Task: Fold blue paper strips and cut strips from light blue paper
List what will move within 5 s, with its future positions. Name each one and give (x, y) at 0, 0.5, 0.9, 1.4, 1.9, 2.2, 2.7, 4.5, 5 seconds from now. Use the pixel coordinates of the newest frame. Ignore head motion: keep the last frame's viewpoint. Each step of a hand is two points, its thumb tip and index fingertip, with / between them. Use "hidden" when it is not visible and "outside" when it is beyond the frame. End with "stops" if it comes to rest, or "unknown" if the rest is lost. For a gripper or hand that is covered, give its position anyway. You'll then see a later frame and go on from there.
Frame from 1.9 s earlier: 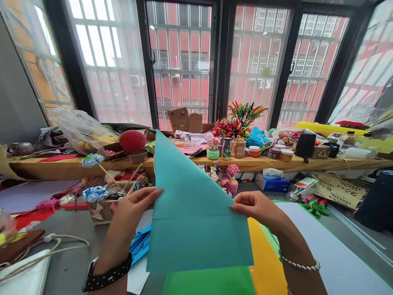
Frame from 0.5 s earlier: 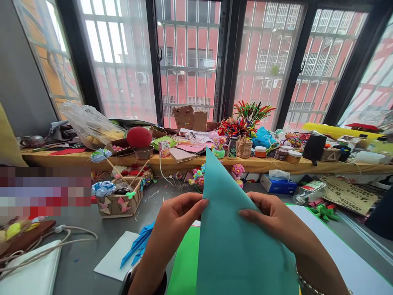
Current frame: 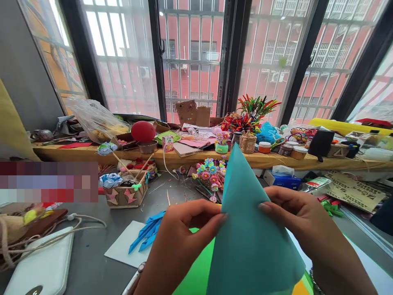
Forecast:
light blue paper sheet: (249, 238) (239, 239) (236, 237) (245, 240) (253, 243) (244, 236) (232, 244) (252, 252) (252, 243)
left hand: (228, 217)/(228, 222) (215, 206)/(219, 206) (212, 208)/(213, 211) (221, 214)/(225, 218) (228, 224)/(228, 232) (219, 218)/(224, 223) (216, 218)/(226, 214) unknown
right hand: (257, 207)/(249, 199) (255, 217)/(250, 220) (253, 210)/(252, 224) (256, 213)/(250, 220) (261, 211)/(257, 219) (251, 197)/(250, 201) (235, 205)/(231, 203) (249, 208)/(245, 227) unknown

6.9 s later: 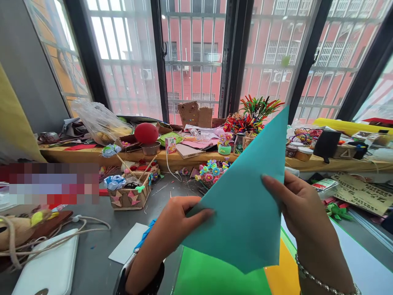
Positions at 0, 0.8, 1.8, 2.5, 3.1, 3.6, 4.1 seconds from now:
light blue paper sheet: (246, 205) (243, 206) (233, 206) (225, 211) (212, 197) (208, 272) (204, 290)
left hand: (216, 212)/(214, 221) (218, 207)/(214, 218) (210, 199)/(211, 204) (198, 189)/(196, 193) (188, 187)/(185, 189) (198, 232)/(189, 239) (203, 261)/(187, 259)
right hand: (263, 178)/(259, 172) (259, 182)/(255, 178) (253, 183)/(253, 183) (249, 186)/(249, 188) (235, 198)/(236, 204) (246, 277)/(253, 293) (235, 294)/(231, 278)

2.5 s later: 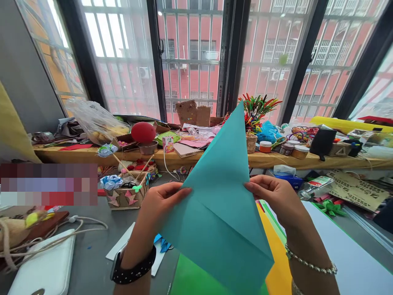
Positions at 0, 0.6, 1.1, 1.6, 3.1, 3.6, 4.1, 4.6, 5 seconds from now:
light blue paper sheet: (221, 209) (208, 196) (205, 269) (201, 287) outside (200, 290) (202, 282) (199, 286) (198, 290)
left hand: (194, 188)/(192, 192) (184, 186)/(182, 188) (195, 230)/(186, 237) (200, 259)/(185, 256) outside/(225, 263) outside/(225, 265) outside/(224, 263) (221, 289)/(217, 247) unknown
right hand: (244, 185)/(245, 186) (230, 196)/(232, 202) (242, 273)/(248, 288) (231, 289)/(228, 274) (220, 280)/(212, 252) (225, 282)/(219, 244) (239, 250)/(239, 224) (237, 284)/(227, 253) outside

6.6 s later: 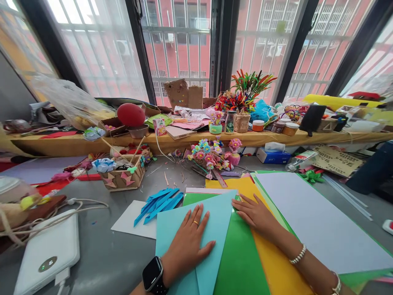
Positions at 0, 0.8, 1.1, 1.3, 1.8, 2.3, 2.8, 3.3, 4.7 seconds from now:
light blue paper sheet: (193, 242) (196, 241) (198, 245) (205, 251) (207, 245) (210, 248) (212, 246) (220, 248) (214, 232)
small pink patterned ruler: (219, 179) (219, 179) (217, 175) (220, 175) (229, 177) (236, 183) (236, 183) (236, 183) (226, 178)
right hand: (237, 213)/(229, 206) (232, 199)/(229, 198) (216, 182)/(217, 177) (216, 182)/(216, 177) (232, 181)/(232, 179) (221, 204)/(222, 207) (218, 201)/(222, 205) (220, 198)/(223, 203) (227, 181)/(227, 177)

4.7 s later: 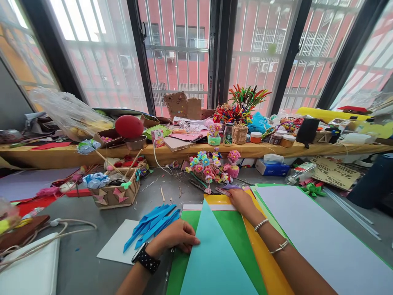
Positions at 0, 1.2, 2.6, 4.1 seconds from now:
light blue paper sheet: (215, 261) (203, 271) (198, 290) outside
small pink patterned ruler: (226, 193) (210, 208) (217, 209) (245, 269)
left hand: (204, 246)/(193, 245) (194, 241)/(194, 223) (207, 213)/(209, 200) (226, 266)/(228, 240)
right hand: (227, 197)/(227, 192) (218, 209)/(211, 209) (215, 216)/(212, 217) (238, 272)/(233, 273)

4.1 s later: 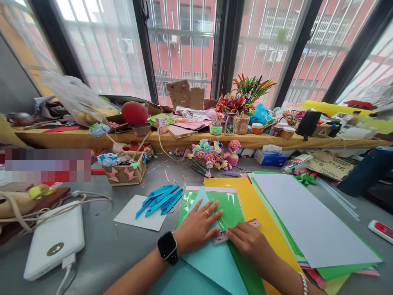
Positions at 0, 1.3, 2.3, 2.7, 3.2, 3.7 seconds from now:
light blue paper sheet: (203, 250) (203, 245) (202, 240) (202, 238) (203, 239) (201, 245)
small pink patterned ruler: (236, 231) hidden (224, 198) (224, 193) (228, 203) (220, 195)

